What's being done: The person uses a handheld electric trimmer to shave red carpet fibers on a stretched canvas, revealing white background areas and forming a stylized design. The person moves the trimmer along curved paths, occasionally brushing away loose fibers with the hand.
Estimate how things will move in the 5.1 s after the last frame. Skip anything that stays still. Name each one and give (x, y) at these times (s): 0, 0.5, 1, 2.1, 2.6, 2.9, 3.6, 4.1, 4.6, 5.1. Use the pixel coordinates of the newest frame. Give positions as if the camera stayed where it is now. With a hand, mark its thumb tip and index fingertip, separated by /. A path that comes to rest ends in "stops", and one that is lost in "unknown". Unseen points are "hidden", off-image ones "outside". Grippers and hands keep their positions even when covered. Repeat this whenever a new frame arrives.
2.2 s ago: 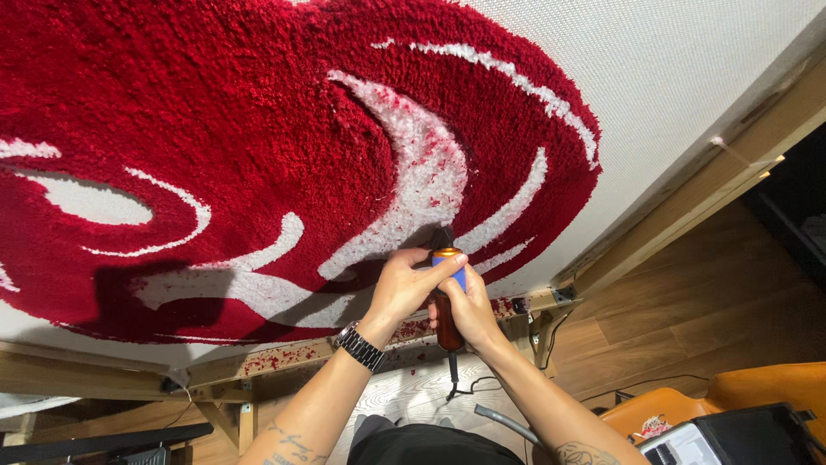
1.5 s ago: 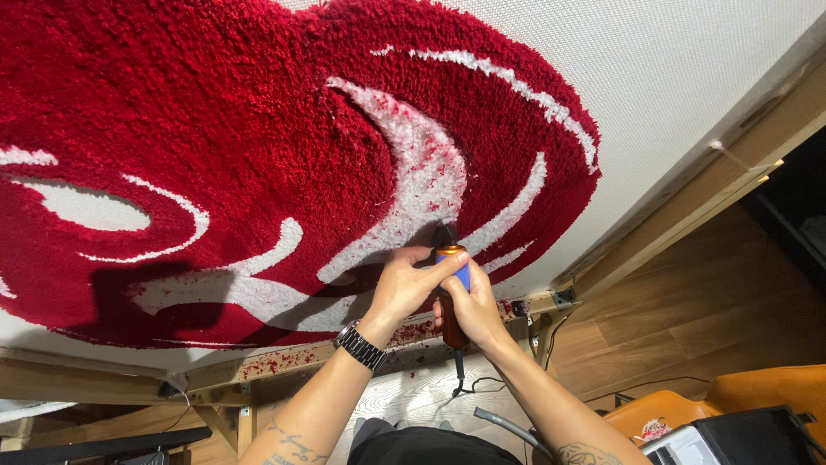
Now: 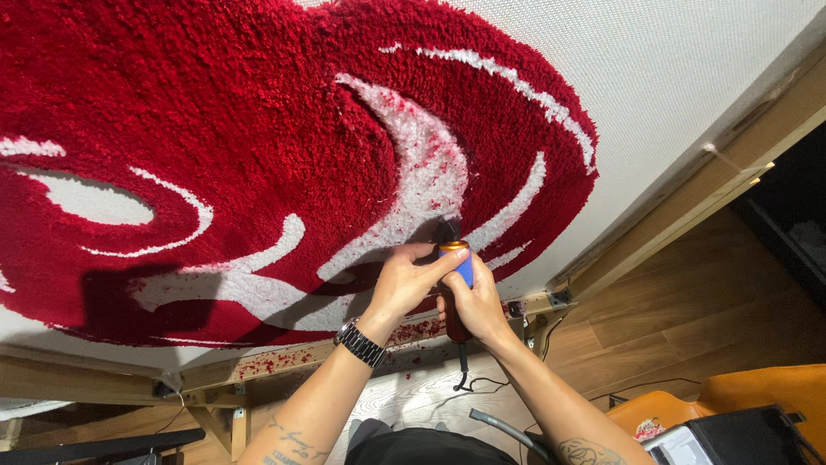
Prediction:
left hand: (477, 254)/(456, 255) (470, 257)/(458, 256) (466, 256)/(446, 256) (465, 258)/(458, 251) (465, 263)/(460, 259) (464, 262)/(460, 260) (465, 259)/(458, 258) (464, 255)/(459, 253) (466, 266)/(460, 260) (456, 265)/(452, 253)
right hand: (443, 271)/(437, 265) (445, 273)/(439, 268) (445, 270)/(440, 266) (449, 262)/(447, 269) (448, 268)/(444, 273) (447, 267)/(445, 272) (447, 264)/(445, 270) (449, 260)/(446, 267) (459, 280)/(447, 279) (451, 282)/(453, 265)

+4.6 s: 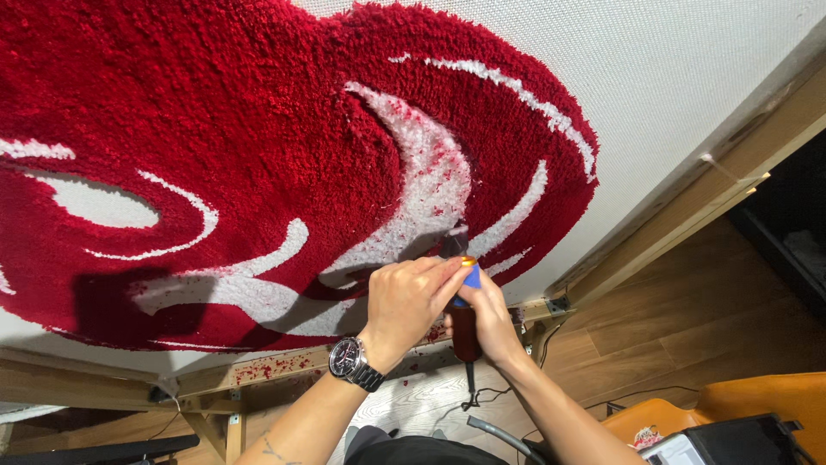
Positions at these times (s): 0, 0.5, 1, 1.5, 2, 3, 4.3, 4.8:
electric trimmer with blue grip: (463, 289) (451, 290) (455, 288) (462, 281) (469, 278) (475, 279) (481, 263) (490, 263)
left hand: (467, 273)/(461, 267) (457, 272)/(452, 260) (458, 269)/(456, 255) (464, 261)/(460, 249) (468, 259)/(464, 246) (468, 260)/(465, 246) (471, 245)/(468, 230) (476, 249)/(475, 242)
right hand: (459, 287)/(448, 285) (452, 288)/(454, 271) (458, 285)/(461, 266) (462, 281)/(467, 259) (465, 276)/(474, 252) (467, 275)/(477, 252) (472, 260)/(485, 237) (489, 262)/(493, 237)

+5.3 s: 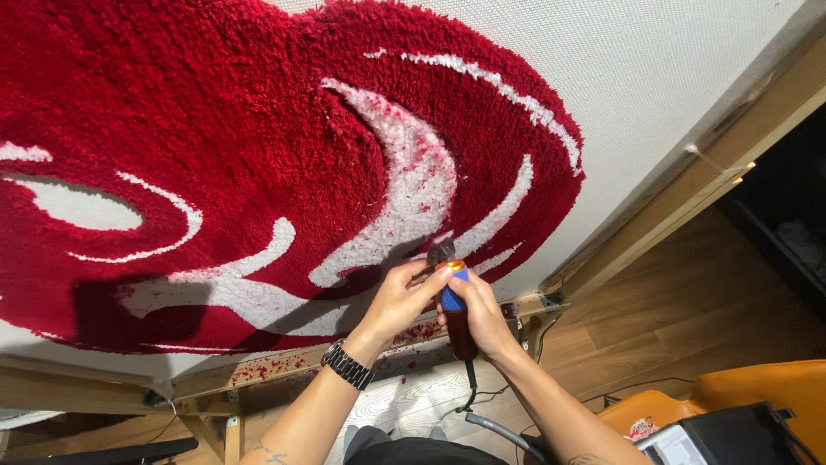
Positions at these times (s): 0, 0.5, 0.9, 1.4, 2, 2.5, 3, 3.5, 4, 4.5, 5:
electric trimmer with blue grip: (454, 297) (449, 286) (452, 281) (454, 277) (454, 276) (456, 283) (463, 279) (469, 279) (470, 276) (470, 274) (455, 279)
left hand: (455, 271)/(461, 269) (456, 256)/(453, 268) (457, 250)/(451, 265) (458, 245)/(456, 260) (455, 243)/(454, 263) (458, 251)/(455, 265) (457, 247)/(452, 261) (456, 252)/(449, 261) (439, 247)/(432, 257) (446, 247)/(441, 253) (455, 258)/(458, 252)
right hand: (453, 276)/(438, 286) (446, 266)/(436, 279) (448, 259)/(439, 275) (451, 255)/(442, 271) (450, 253)/(441, 270) (452, 260)/(442, 278) (456, 255)/(448, 272) (463, 258)/(453, 275) (467, 251)/(454, 291) (468, 253)/(453, 274) (461, 287)/(443, 253)

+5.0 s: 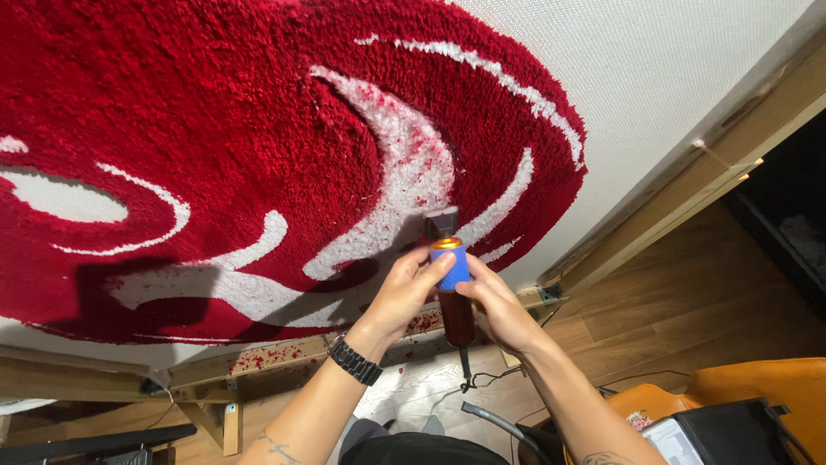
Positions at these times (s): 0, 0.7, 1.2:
electric trimmer with blue grip: (452, 275) (459, 287) (439, 304)
left hand: (453, 255)/(456, 248) (471, 286)/(471, 281) (454, 312)/(453, 299)
right hand: (459, 284)/(440, 249) (472, 315)/(461, 276) (475, 329)/(483, 307)

